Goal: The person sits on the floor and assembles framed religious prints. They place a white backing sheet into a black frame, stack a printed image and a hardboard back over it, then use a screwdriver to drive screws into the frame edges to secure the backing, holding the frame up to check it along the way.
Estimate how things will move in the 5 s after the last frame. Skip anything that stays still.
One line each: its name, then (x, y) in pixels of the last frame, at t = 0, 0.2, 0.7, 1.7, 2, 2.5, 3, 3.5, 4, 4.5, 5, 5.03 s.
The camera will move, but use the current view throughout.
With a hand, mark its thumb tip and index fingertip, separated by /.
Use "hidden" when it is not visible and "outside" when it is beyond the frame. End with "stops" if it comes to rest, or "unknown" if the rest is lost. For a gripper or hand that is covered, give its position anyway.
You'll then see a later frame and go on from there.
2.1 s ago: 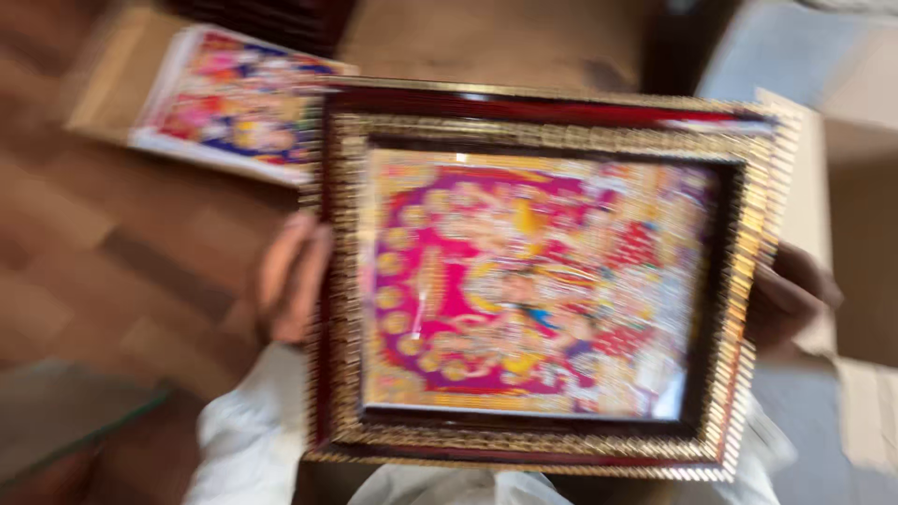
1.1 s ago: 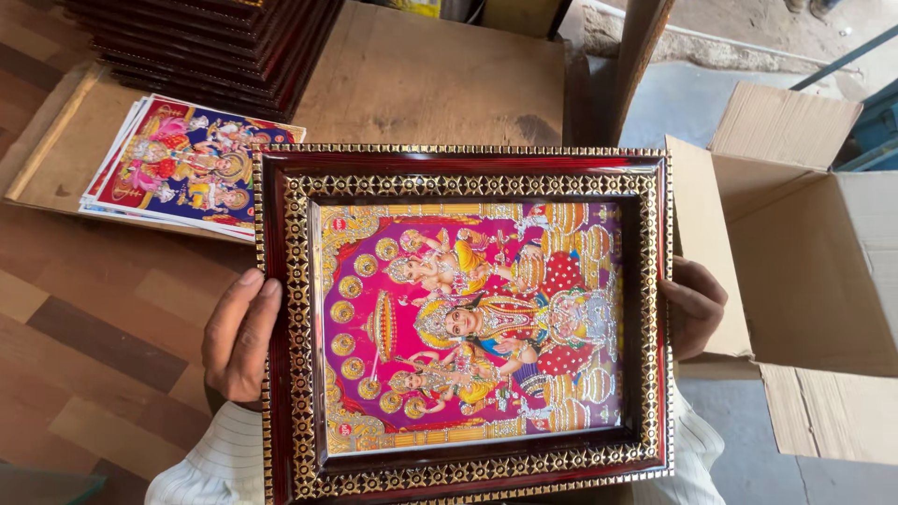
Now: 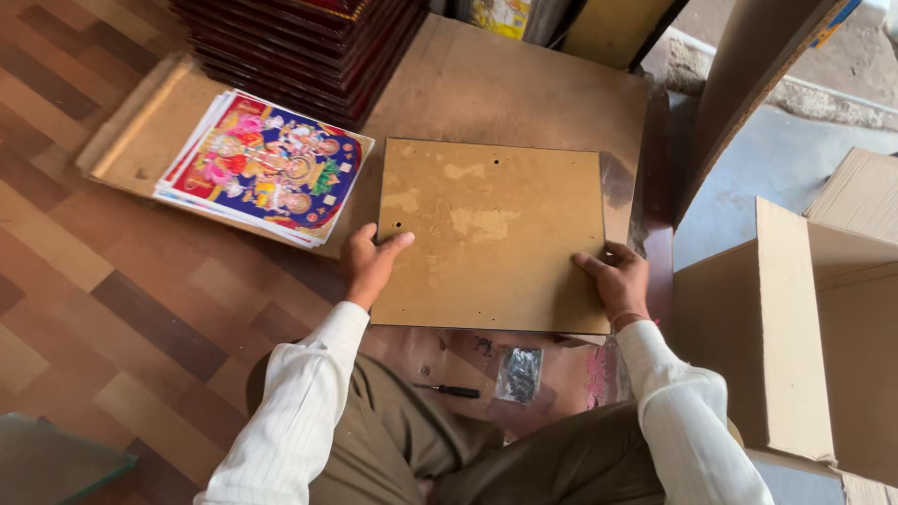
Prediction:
brown hardboard backing: (491, 236) (486, 233) (486, 224) (486, 224) (486, 224) (486, 224) (486, 224) (486, 224) (486, 224) (486, 218) (478, 217) (477, 215)
black-handled screwdriver: (449, 390) (449, 390) (449, 390) (471, 363) (452, 233) (440, 216) (445, 212) (452, 203) (442, 207) (453, 201) (529, 153) (562, 162)
left hand: (412, 233)/(388, 238) (411, 236)/(383, 241) (382, 233)/(373, 220) (384, 229)/(379, 223) (391, 228)/(386, 221) (388, 228)/(387, 222) (385, 228)/(387, 222) (385, 228)/(388, 221) (387, 228)/(389, 220) (381, 223)/(383, 218) (410, 230)/(406, 217) (408, 228)/(404, 215)
right hand: (578, 254)/(598, 242) (572, 256)/(590, 244) (606, 291)/(615, 280) (470, 378)/(463, 362) (459, 229)/(460, 227) (449, 206)/(453, 215) (451, 191)/(458, 209) (464, 180)/(471, 197) (445, 180)/(454, 203) (455, 179)/(467, 190) (563, 133)/(565, 145) (591, 141)/(590, 165)

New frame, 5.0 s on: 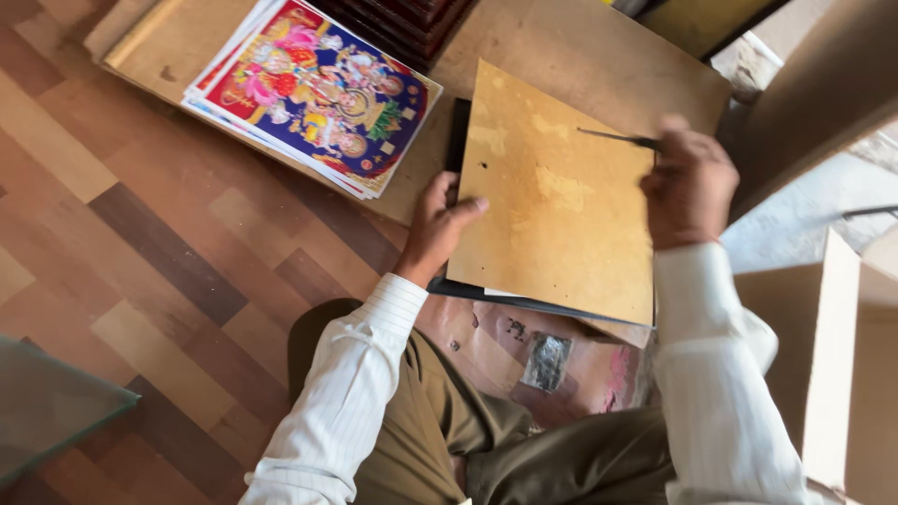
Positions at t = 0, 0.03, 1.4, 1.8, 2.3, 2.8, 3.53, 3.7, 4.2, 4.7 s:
brown hardboard backing: (558, 199) (559, 197) (228, 162) (283, 134) stops
pink deity print with white back: (540, 299) (540, 299) (580, 208) (578, 220) (574, 217) (560, 217) stops
black-handled screwdriver: (634, 140) (674, 159) hidden hidden hidden (671, 269) (668, 264) stops
left hand: (483, 200)/(476, 184) (482, 198)/(475, 181) (177, 265)/(149, 250) (251, 220)/(240, 205) (469, 232)/(473, 201) (472, 240)/(472, 209) stops
right hand: (680, 126)/(680, 140) (716, 142)/(706, 168) (535, 282)/(558, 250) (529, 293)/(552, 262) (529, 292)/(552, 259) (629, 267)/(649, 256) (622, 267)/(642, 254) stops

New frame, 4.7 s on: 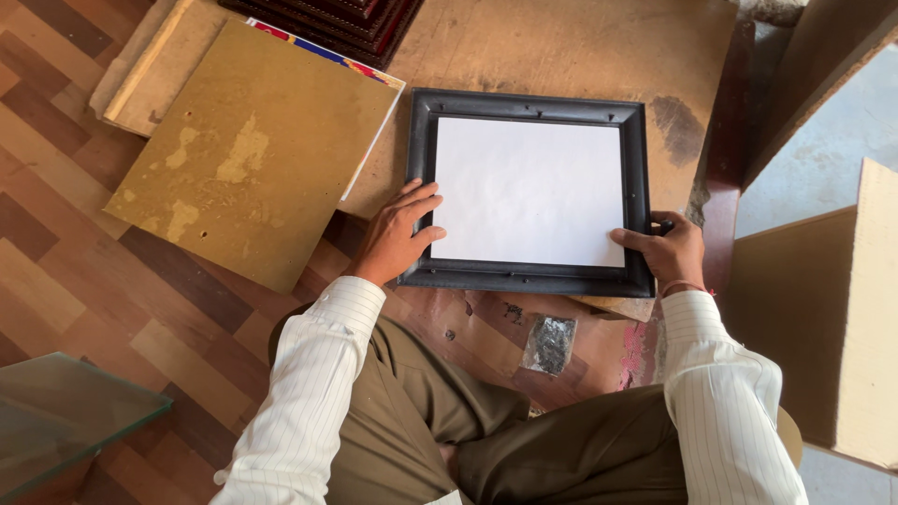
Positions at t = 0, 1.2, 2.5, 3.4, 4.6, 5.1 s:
brown hardboard backing: (255, 151) (255, 151) (255, 151) (255, 151) (251, 148) (146, 143)
black-handled screwdriver: (659, 227) hidden (466, 370) stops
left hand: (440, 232)/(440, 201) (442, 234)/(440, 202) (444, 234)/(442, 202) (445, 232)/(443, 201) (454, 225)/(453, 194) (452, 217)/(443, 183)
right hand: (616, 235)/(644, 219) (537, 334)/(526, 314) (508, 303)/(544, 258) (512, 307)/(544, 259) (316, 187)/(326, 200) (277, 197)/(279, 174)

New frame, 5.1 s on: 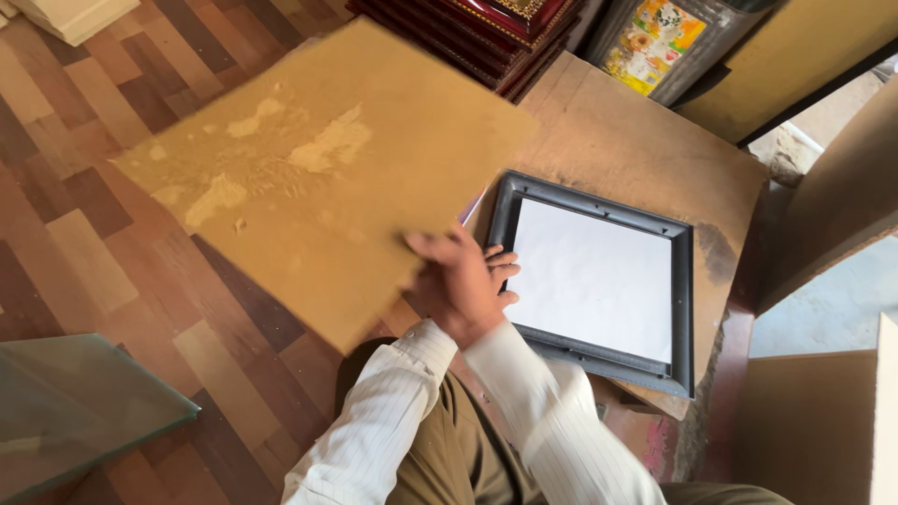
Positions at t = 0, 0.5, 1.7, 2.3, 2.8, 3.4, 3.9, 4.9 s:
red and gold picture frame with black back: (592, 283) (592, 283) (592, 283) (592, 283) (592, 283) (586, 282) (622, 268) (714, 449)
brown hardboard backing: (334, 175) (598, 306) (612, 275) (611, 279) (587, 282) (587, 282) (623, 268) hidden
left hand: (517, 288)/(514, 256) (496, 271)/(499, 262) (513, 288)/(517, 268) (461, 260)/(468, 243) (477, 268)/(466, 253) (493, 273)/(473, 252) (520, 254)/(510, 235) (503, 362)/(514, 331)
right hand: (418, 242)/(418, 222) (590, 394)/(589, 370) (589, 337)/(575, 334) (587, 357)/(575, 349) (633, 363)/(627, 364) (669, 329)/(675, 331) (703, 324)/(713, 316) (888, 470)/outside

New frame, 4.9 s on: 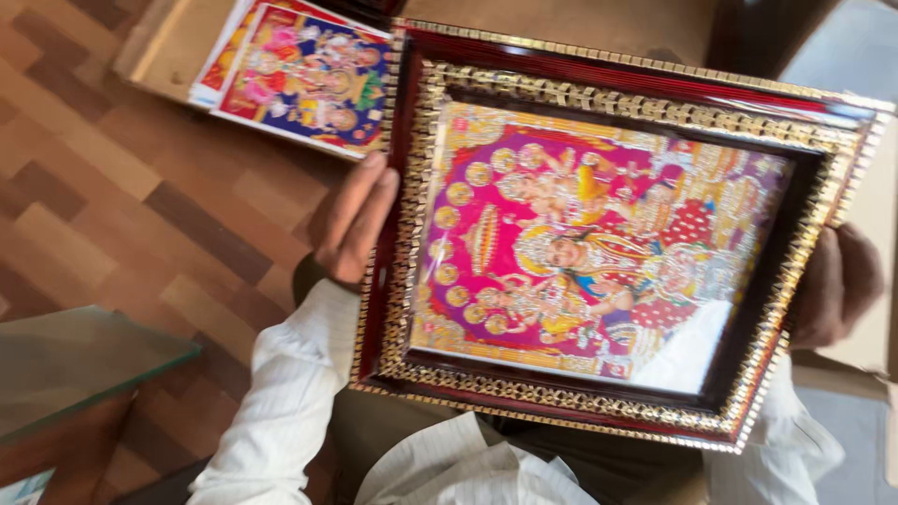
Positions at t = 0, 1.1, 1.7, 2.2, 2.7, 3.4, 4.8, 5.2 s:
red and gold picture frame with black back: (596, 241) (567, 116) (517, 138) stops
brown hardboard backing: hidden (567, 116) (517, 137) stops
black-handled screwdriver: (472, 311) (472, 311) (472, 311) (472, 311) (475, 306) (719, 199) (678, 177) (673, 175)
left hand: (392, 215)/(382, 177) (429, 148)/(411, 154) (428, 141)/(406, 132) (437, 180)/(422, 160) (409, 170)/(401, 162) (515, 242)/(510, 237) (495, 221)/(504, 236) (495, 221)/(502, 235)
right hand: (813, 232)/(854, 217) (690, 180)/(696, 174) (614, 163)/(633, 161) (620, 229)/(619, 226) (479, 318)/(480, 308) (706, 194)/(721, 186) (667, 174)/(679, 174) (665, 173)/(673, 174)

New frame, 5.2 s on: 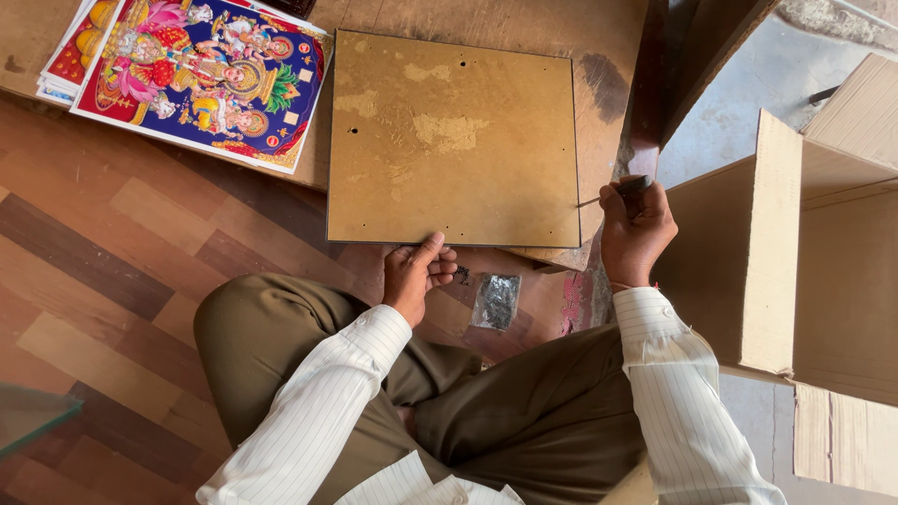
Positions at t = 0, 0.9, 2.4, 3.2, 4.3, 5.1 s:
brown hardboard backing: (453, 140) (458, 141) (472, 99) (499, 68) (483, 93) (491, 99)
pink deity print with white back: hidden hidden (484, 166) (471, 146) (463, 159) (460, 161)
black-handled screwdriver: (617, 192) (637, 198) (483, 230) hidden (683, 170) (684, 174)
left hand: (436, 236)/(443, 250) (459, 252)/(463, 263) (452, 132)/(482, 156) (477, 59)/(507, 91) (471, 172)/(457, 150) (465, 202)/(449, 165)
right hand: (608, 188)/(616, 189) (652, 189)/(640, 192) (499, 236)/(513, 202) (511, 226)/(498, 201) (644, 145)/(663, 138) (642, 149)/(658, 146)

